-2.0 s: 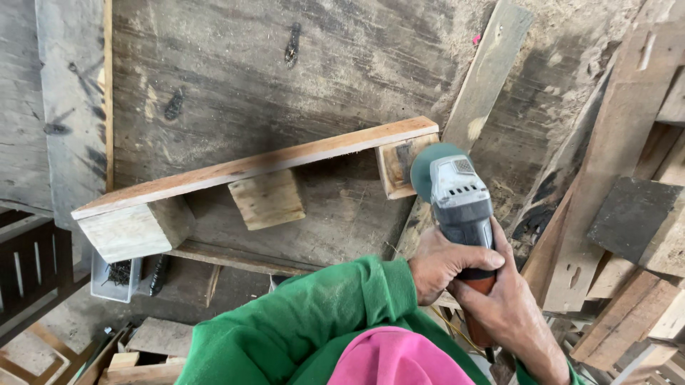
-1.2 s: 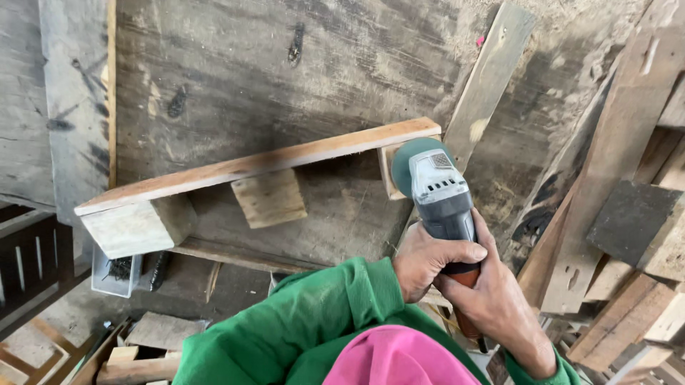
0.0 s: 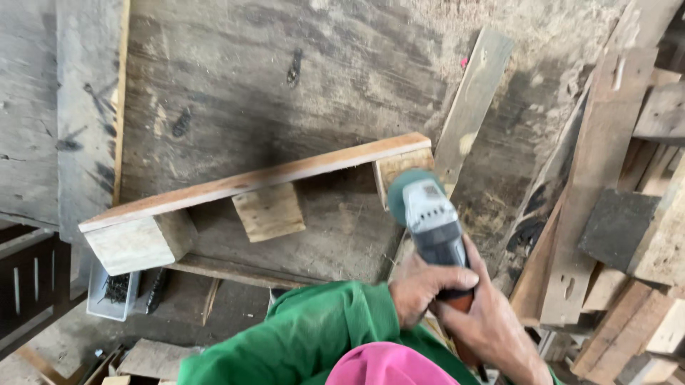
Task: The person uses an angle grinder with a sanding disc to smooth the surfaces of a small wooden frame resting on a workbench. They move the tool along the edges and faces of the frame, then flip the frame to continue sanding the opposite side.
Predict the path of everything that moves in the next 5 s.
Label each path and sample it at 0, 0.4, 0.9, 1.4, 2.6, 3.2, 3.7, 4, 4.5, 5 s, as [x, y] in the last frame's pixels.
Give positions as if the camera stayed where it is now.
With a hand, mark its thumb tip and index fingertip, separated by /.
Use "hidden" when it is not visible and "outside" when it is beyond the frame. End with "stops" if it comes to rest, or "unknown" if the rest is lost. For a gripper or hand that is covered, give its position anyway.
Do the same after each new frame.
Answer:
angle grinder with sanding disc: [438, 240] [426, 245] [457, 241] [414, 259] [443, 270] [442, 223] [448, 263] [459, 268] [441, 217] [448, 244]
left hand: [469, 270]/[467, 249] [459, 276]/[455, 254] [481, 286]/[477, 266] [443, 298]/[440, 276] [469, 312]/[468, 285] [471, 262]/[472, 245] [474, 303]/[471, 275] [483, 312]/[483, 289] [473, 250]/[473, 238] [480, 280]/[477, 261]
right hand: [434, 291]/[466, 219] [425, 299]/[457, 228] [439, 304]/[473, 247] [408, 318]/[443, 251] [429, 325]/[471, 265] [435, 282]/[475, 216] [441, 320]/[479, 255] [441, 324]/[482, 261] [439, 282]/[478, 217] [442, 304]/[481, 240]

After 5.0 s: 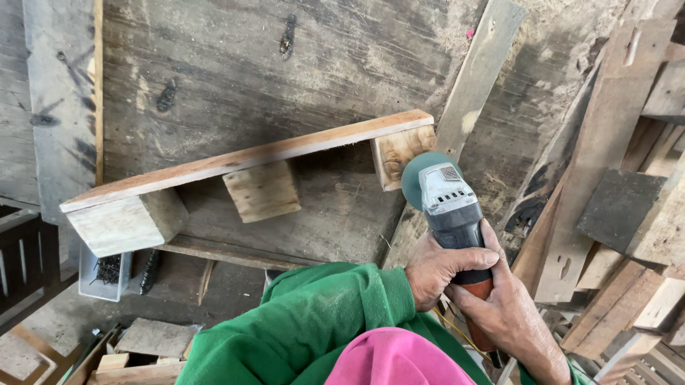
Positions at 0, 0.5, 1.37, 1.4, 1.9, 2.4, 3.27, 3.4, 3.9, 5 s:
angle grinder with sanding disc: [455, 221] [467, 228] [468, 250] [468, 252] [465, 229] [441, 208] [422, 213] [421, 217] [423, 235] [426, 224]
left hand: [490, 258]/[486, 238] [501, 267]/[497, 248] [502, 291]/[498, 273] [501, 292]/[498, 273] [497, 269]/[495, 251] [474, 242]/[469, 224] [455, 254]/[453, 238] [454, 250]/[451, 234] [456, 270]/[451, 246] [458, 258]/[453, 233]
right hand: [449, 284]/[489, 217] [459, 293]/[504, 227] [457, 312]/[498, 251] [456, 312]/[498, 251] [453, 292]/[500, 234] [436, 273]/[470, 204] [423, 285]/[456, 212] [420, 281]/[456, 212] [424, 296]/[454, 224] [425, 286]/[458, 212]

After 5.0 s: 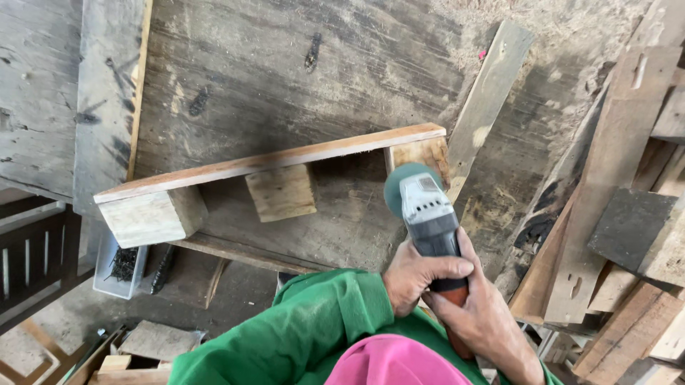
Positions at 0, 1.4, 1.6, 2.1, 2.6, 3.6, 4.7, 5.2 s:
angle grinder with sanding disc: [433, 230] [464, 202] [471, 201] [456, 248] [455, 259] [312, 268] [258, 270] [350, 308]
wooden frame (plank with three blocks): [276, 172] [276, 172] [276, 172] [276, 172] [276, 172] [276, 172] [276, 172] [263, 166]
left hand: [463, 264]/[459, 241] [493, 238]/[492, 224] [500, 238]/[499, 223] [482, 287]/[482, 264] [476, 301]/[474, 278] [332, 308]/[339, 286] [231, 303]/[255, 254] [272, 224]/[247, 142]
right hand: [429, 291]/[466, 222] [452, 264]/[500, 203] [458, 262]/[505, 204] [441, 306]/[485, 247] [435, 315]/[478, 260] [304, 335]/[342, 267] [231, 310]/[269, 265] [304, 337]/[349, 299]

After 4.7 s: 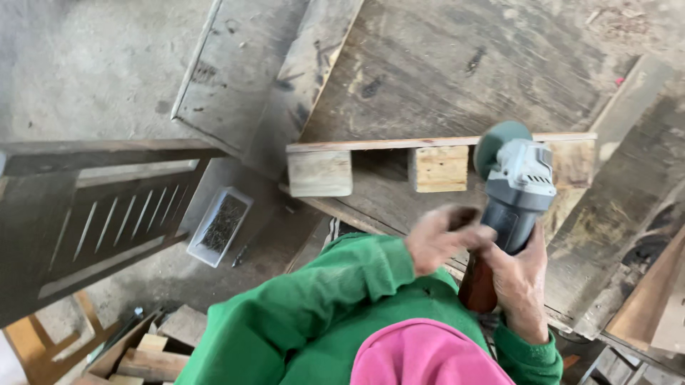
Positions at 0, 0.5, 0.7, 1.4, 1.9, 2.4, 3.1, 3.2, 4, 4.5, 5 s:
angle grinder with sanding disc: [511, 207] [595, 247] [601, 236] [582, 211] [604, 217] [600, 209] [557, 220] [569, 223] [550, 249] [470, 211] [454, 204]
wooden frame (plank with three blocks): [440, 153] [436, 147] [439, 99] [394, 90] [437, 110] [436, 136] [444, 134] [451, 139] [444, 150] stops
left hand: [484, 232]/[475, 205] [463, 190]/[465, 116] [477, 133]/[451, 66] [443, 132]/[443, 145] [480, 87]/[448, 86] [440, 184]/[460, 133] [429, 159]/[441, 109] [427, 166]/[443, 116] [471, 229]/[451, 202] [494, 230]/[490, 221] [480, 223]/[478, 214]
right hand: [482, 238]/[506, 209] [553, 267]/[577, 246] [560, 258]/[582, 238] [555, 232]/[570, 215] [570, 242]/[586, 221] [562, 248]/[583, 225] [521, 255]/[552, 228] [526, 253]/[554, 231] [518, 281]/[545, 253] [461, 256]/[486, 204] [451, 251]/[478, 196]

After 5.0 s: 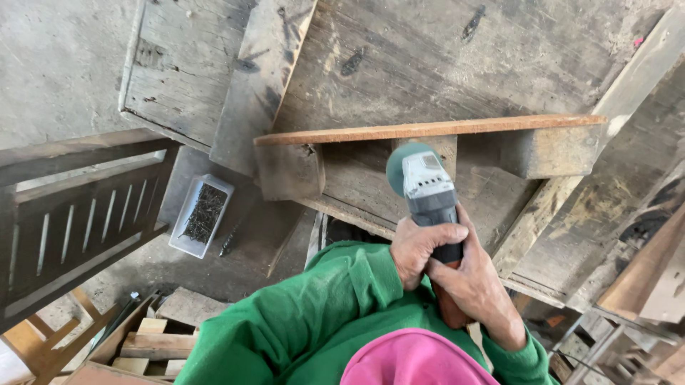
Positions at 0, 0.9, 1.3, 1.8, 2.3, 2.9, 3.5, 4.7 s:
angle grinder with sanding disc: [432, 209] [454, 203] [469, 206] [428, 212] [472, 211] [438, 230] [464, 243] [449, 224]
left hand: [459, 231]/[458, 219] [479, 231]/[478, 221] [492, 231]/[490, 222] [454, 236]/[454, 224] [494, 238]/[491, 234] [466, 255]/[463, 239] [489, 269]/[488, 251] [476, 251]/[475, 236]
right hand: [427, 262]/[459, 199] [445, 258]/[473, 199] [453, 267]/[490, 206] [422, 274]/[456, 210] [454, 271]/[495, 215] [438, 292]/[466, 224] [459, 299]/[489, 236] [448, 285]/[477, 223]

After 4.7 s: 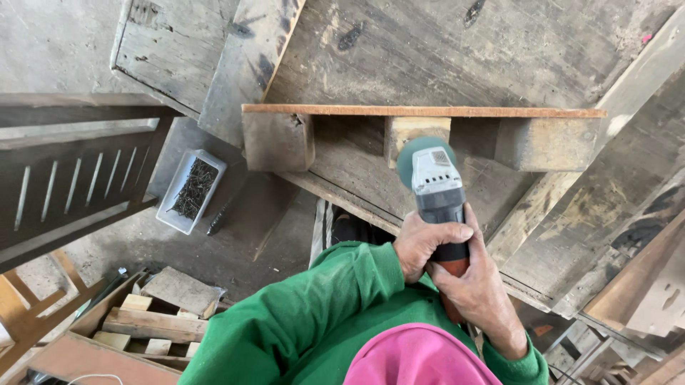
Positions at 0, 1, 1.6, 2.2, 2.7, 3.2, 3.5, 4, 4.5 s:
angle grinder with sanding disc: [441, 205] [453, 182] [461, 175] [433, 184] [412, 180] [407, 196] [411, 212] [450, 227] [453, 226]
left hand: [465, 233]/[466, 219] [479, 209]/[477, 200] [483, 214]/[483, 213] [457, 213]/[458, 203] [436, 204]/[439, 194] [429, 220]/[431, 207] [435, 238]/[435, 222] [473, 257]/[473, 238] [477, 255]/[476, 237]
right hand: [435, 267]/[469, 207] [439, 241]/[479, 186] [444, 244]/[483, 190] [423, 247]/[460, 189] [406, 242]/[443, 181] [402, 256]/[439, 193] [410, 273]/[442, 208] [442, 284]/[478, 226] [444, 282]/[481, 224]

